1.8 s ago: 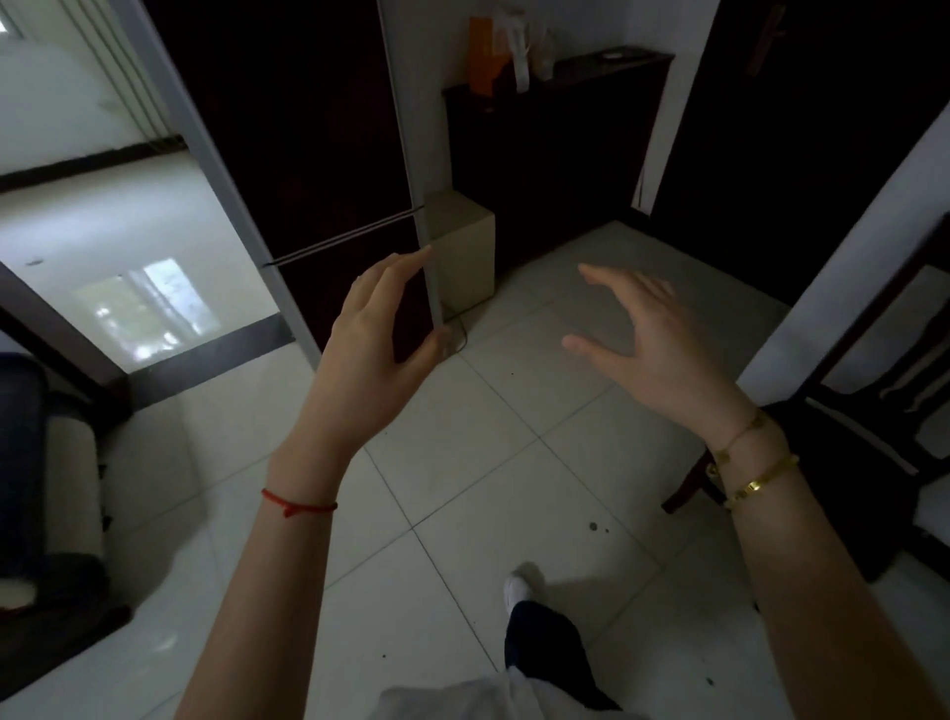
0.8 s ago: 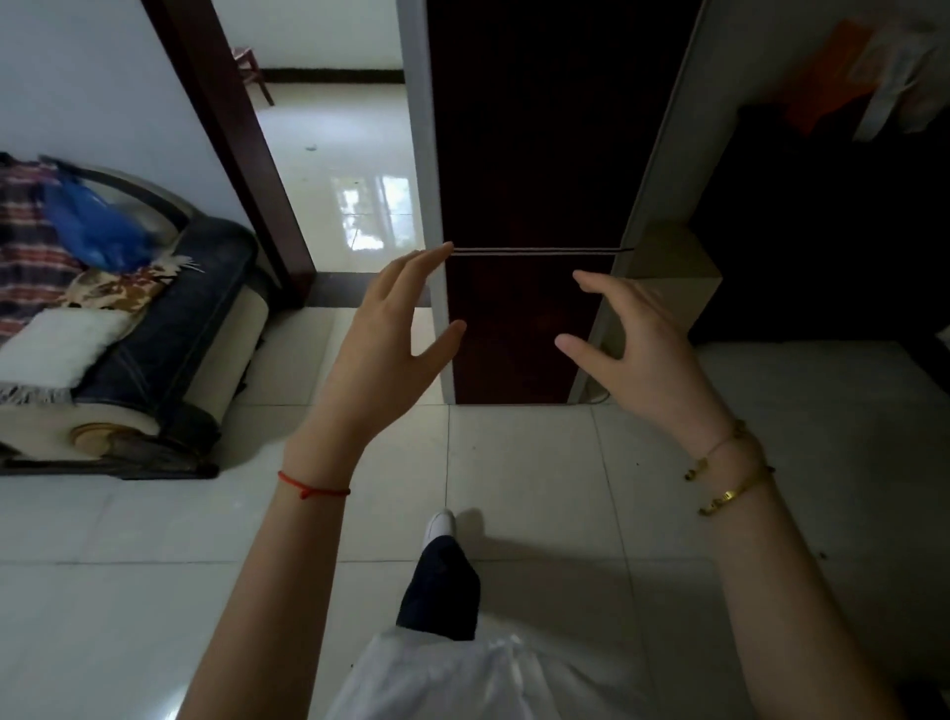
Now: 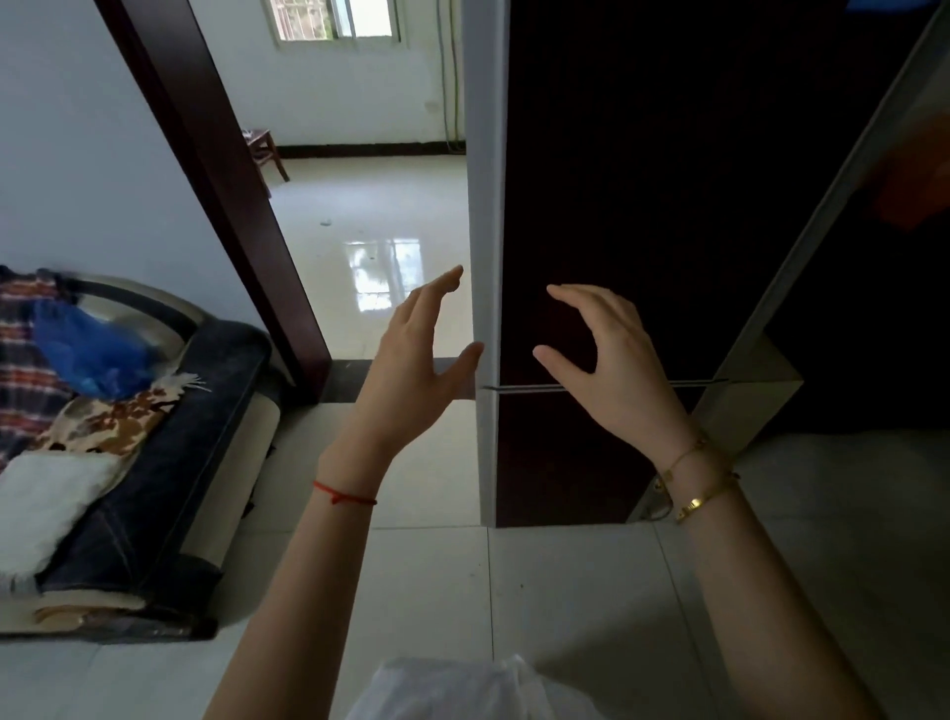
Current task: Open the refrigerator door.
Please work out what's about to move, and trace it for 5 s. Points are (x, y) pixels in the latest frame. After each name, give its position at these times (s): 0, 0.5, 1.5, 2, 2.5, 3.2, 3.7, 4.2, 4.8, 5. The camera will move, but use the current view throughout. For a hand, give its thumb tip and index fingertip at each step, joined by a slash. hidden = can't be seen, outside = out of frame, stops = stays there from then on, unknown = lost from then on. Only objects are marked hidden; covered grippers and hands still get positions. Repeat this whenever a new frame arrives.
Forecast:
upper refrigerator door: (668, 178) (668, 178) (668, 178) (678, 120) (691, 127) (703, 187) (758, 230) (947, 249) outside outside
left hand: (479, 343)/(456, 271) (484, 238)/(453, 193) (477, 204)/(469, 175) (473, 199)/(469, 177) (489, 221)/(484, 211) (570, 298)/(561, 285) (696, 381)/(707, 355) (905, 466)/(948, 434) outside outside
right hand: (540, 347)/(554, 286) (507, 241)/(526, 182) (496, 208)/(511, 159) (501, 216)/(519, 166) (542, 227)/(553, 188) (642, 283)/(654, 258) (753, 343)/(809, 315) outside outside outside

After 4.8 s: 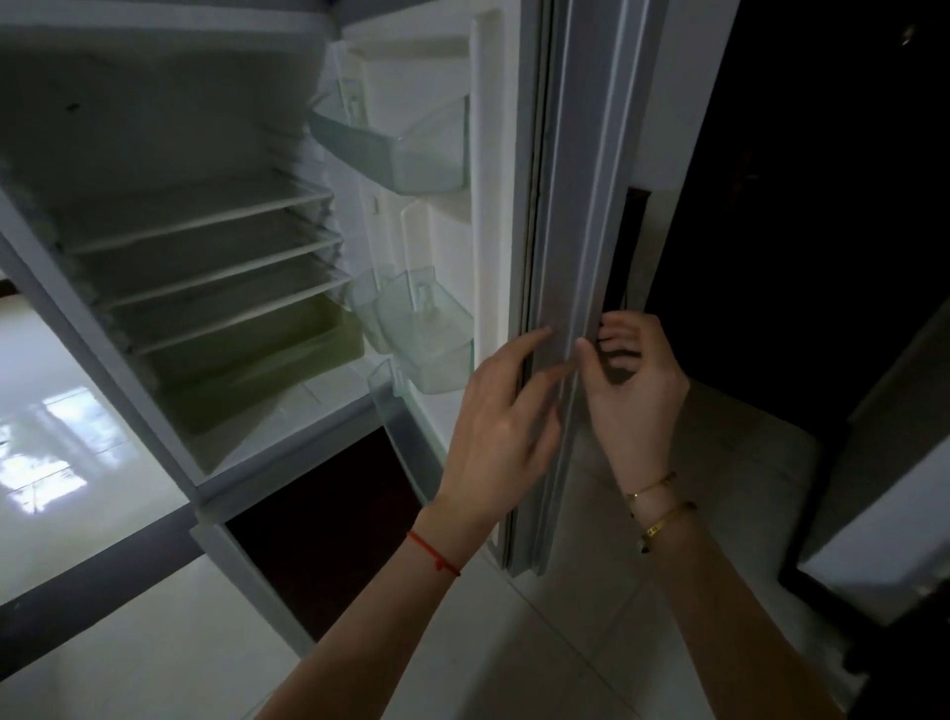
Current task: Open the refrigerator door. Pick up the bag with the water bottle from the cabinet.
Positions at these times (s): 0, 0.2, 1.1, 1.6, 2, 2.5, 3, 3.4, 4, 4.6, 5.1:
upper refrigerator door: (475, 267) (508, 257) (534, 221) (526, 196) (521, 192) (525, 189) (530, 189) (540, 204) stops
left hand: (546, 403)/(559, 366) (578, 395)/(593, 360) (618, 321)/(612, 268) (633, 308)/(624, 262) (634, 292)/(631, 249) (637, 274)/(631, 234) (646, 263)/(633, 233) (662, 253)/(647, 220) (727, 275)/(717, 239) (741, 273)/(734, 245) (721, 251)/(710, 227)
right hand: (585, 338)/(605, 320) (630, 318)/(645, 305) (702, 241)/(719, 231) (702, 206)/(711, 204) (687, 192)/(694, 194) (676, 175)/(673, 179) (680, 184)/(674, 180) (698, 200)/(691, 190) (773, 261)/(766, 241) (790, 273)/(789, 254) (761, 244)/(758, 230)

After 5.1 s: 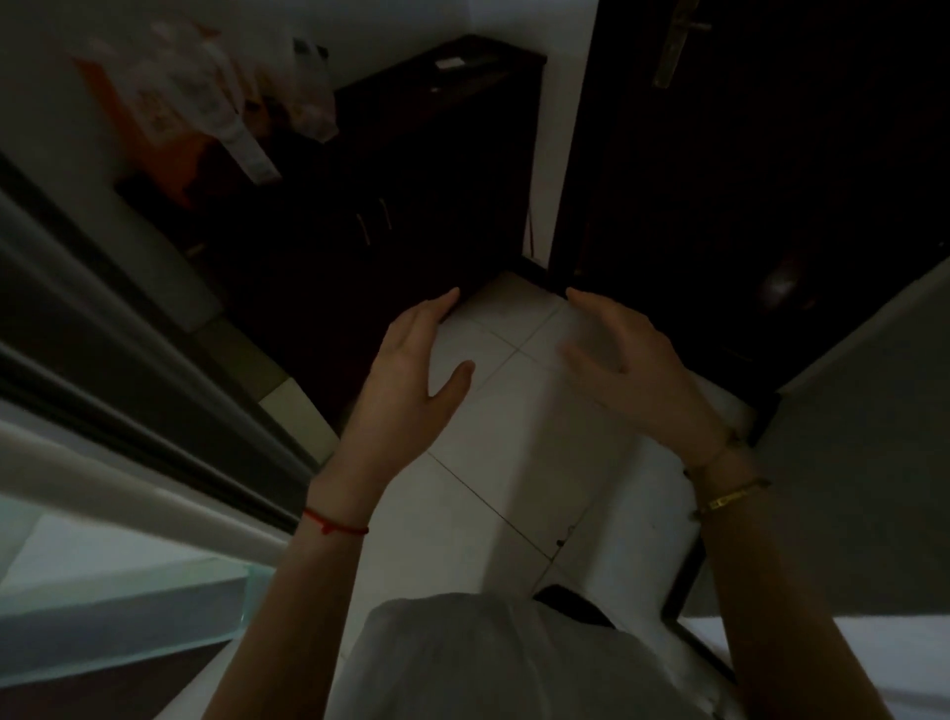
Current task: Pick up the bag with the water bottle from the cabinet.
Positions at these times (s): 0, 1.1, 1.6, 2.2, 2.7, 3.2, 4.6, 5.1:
orange and white bag: (178, 111) (178, 111) (178, 111) (178, 111) (186, 94) (189, 98) (196, 55) (201, 72)
red-capped water bottle: hidden hidden (150, 71) (150, 71) (150, 71) (150, 71) hidden (154, 2)
white-capped clear water bottle: hidden hidden (172, 56) (172, 56) (172, 56) (172, 56) (167, 16) (182, 41)
red-capped water bottle: hidden hidden hidden (205, 53) (205, 53) (205, 53) (199, 8) (207, 51)
left hand: (470, 359)/(451, 288) (381, 174)/(341, 132) (287, 144)/(247, 113) (182, 109)/(148, 93) (181, 87)/(177, 97) (174, 68)/(158, 63) outside outside
right hand: (562, 343)/(571, 288) (428, 135)/(409, 110) (331, 100)/(313, 81) (207, 20)/outside (169, 4)/outside (178, 52)/(162, 48) outside outside

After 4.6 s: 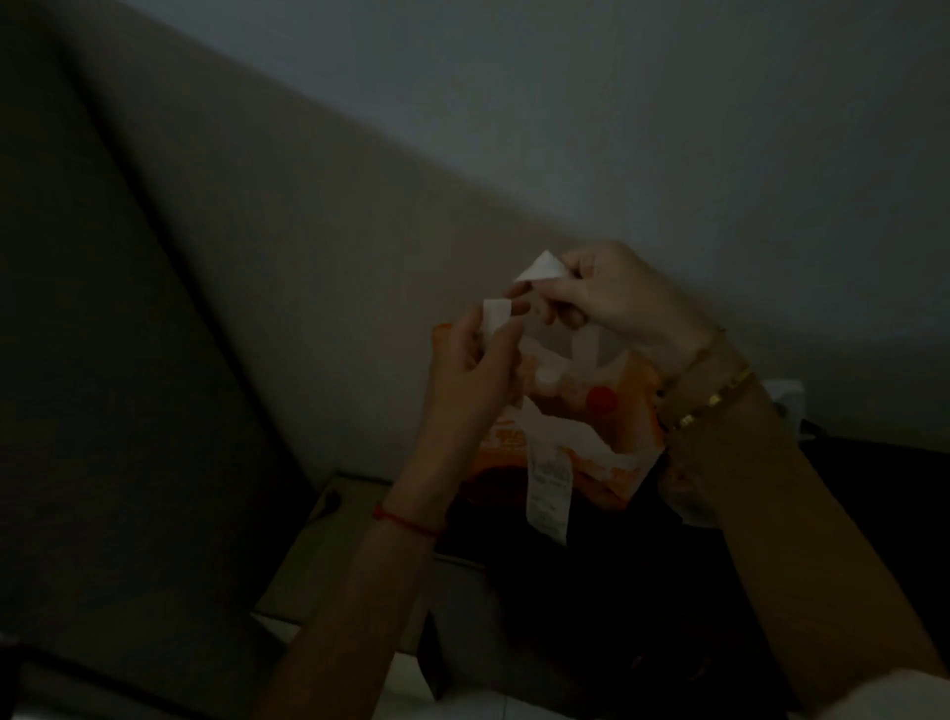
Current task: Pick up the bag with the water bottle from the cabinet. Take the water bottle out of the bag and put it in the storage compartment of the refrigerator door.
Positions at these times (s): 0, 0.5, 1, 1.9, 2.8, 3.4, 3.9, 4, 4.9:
orange and white bag: (557, 423) (518, 479) (469, 556) outside hidden hidden hidden hidden outside
red-capped water bottle: hidden (509, 405) (487, 514) outside hidden hidden hidden hidden outside
white-capped clear water bottle: (546, 386) (502, 467) (444, 604) hidden hidden hidden hidden hidden outside
red-capped water bottle: (600, 402) (515, 515) (396, 705) hidden hidden hidden hidden hidden hidden
left hand: (511, 317)/(527, 314) (458, 288)/(495, 286) (356, 370)/(411, 367) unknown
right hand: (537, 289)/(538, 317) (583, 234)/(551, 256) (525, 308)/(492, 343) unknown

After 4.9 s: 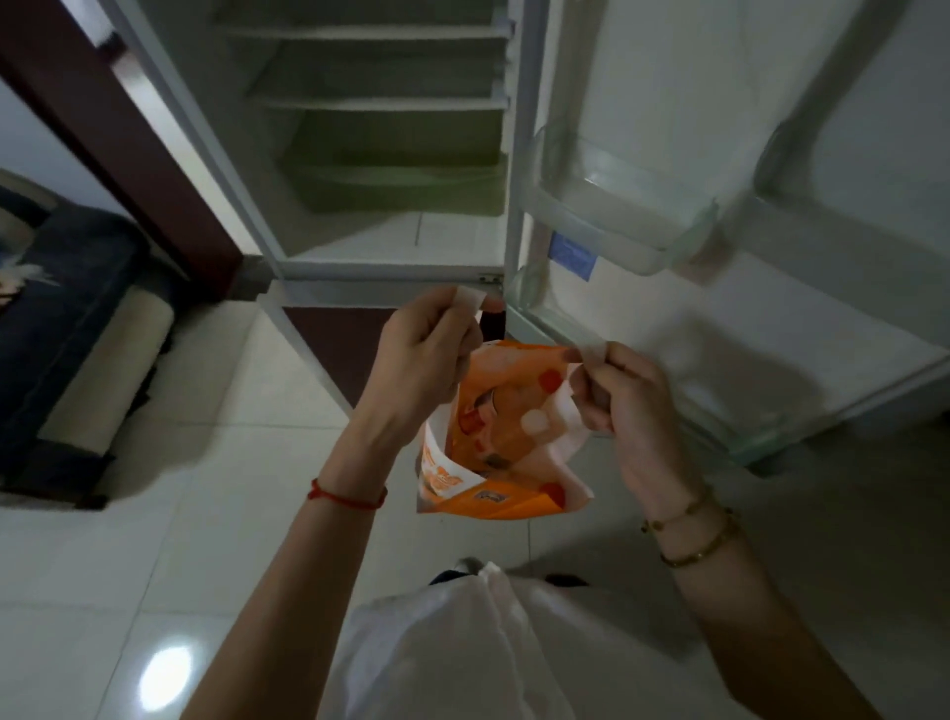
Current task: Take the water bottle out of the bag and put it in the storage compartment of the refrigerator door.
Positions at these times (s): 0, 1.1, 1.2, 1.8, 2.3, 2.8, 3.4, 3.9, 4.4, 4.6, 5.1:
orange and white bag: (500, 438) (430, 569) (423, 554) (353, 440) (331, 402) (339, 397) (357, 392) (360, 374) (366, 347) (373, 342) (387, 325)
red-capped water bottle: (542, 390) (485, 556) (472, 549) (369, 422) (459, 412) (474, 407) (451, 362) (455, 286) outside (541, 9) (568, 64)
white-capped clear water bottle: (522, 428) (485, 606) hidden hidden hidden hidden hidden hidden hidden hidden hidden
left hand: (460, 295)/(487, 315) (440, 360)/(477, 385) (426, 347)/(463, 373) (397, 263)/(429, 286) (387, 229)/(415, 247) (400, 225)/(429, 242) (421, 196)/(452, 205) (417, 173)/(452, 176) (405, 118)/(440, 119) (411, 125)/(447, 125) (418, 134)/(455, 138)
right hand: (585, 357)/(565, 368) (600, 508)/(571, 521) (594, 507)/(563, 516) (523, 427)/(552, 436) (480, 405)/(483, 438) (500, 391)/(494, 403) (460, 347)/(490, 343) (504, 228)/(537, 221) outside outside outside

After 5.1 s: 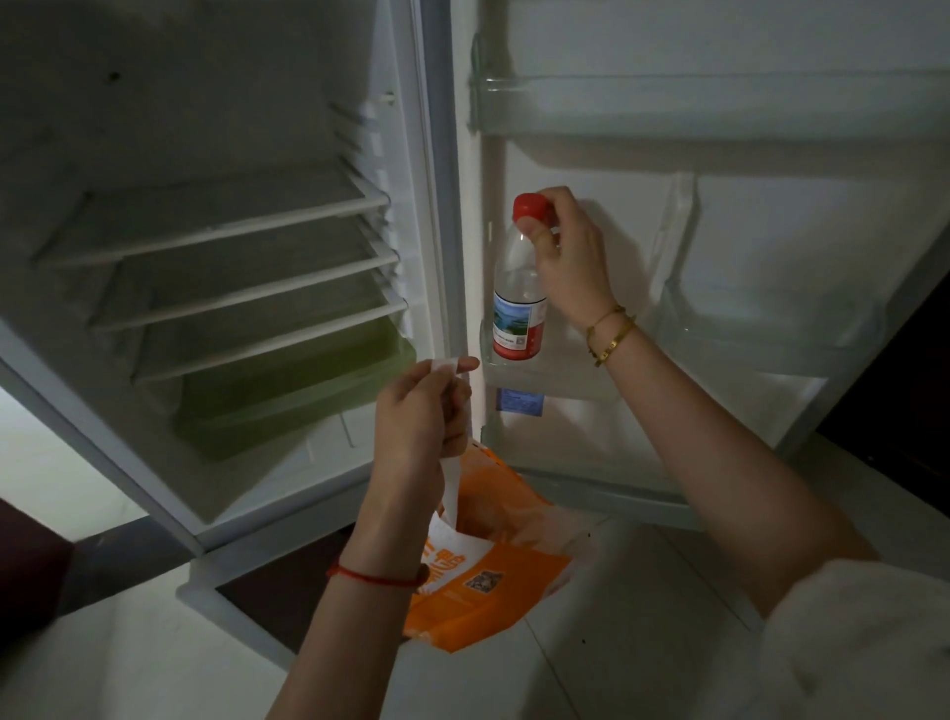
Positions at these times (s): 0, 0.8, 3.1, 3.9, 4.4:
orange and white bag: (487, 557) (484, 578) (499, 653) (478, 621) (449, 596)
white-capped clear water bottle: hidden hidden hidden (501, 523) (514, 479)
left hand: (444, 373)/(474, 365) (447, 392)/(478, 383) (468, 463)/(505, 462) (443, 413)/(473, 401) (419, 408)/(449, 395)
right hand: (523, 220)/(532, 207) (555, 335)/(556, 360) (536, 578)/(540, 554) (481, 530)/(496, 496) (519, 450)/(538, 406)

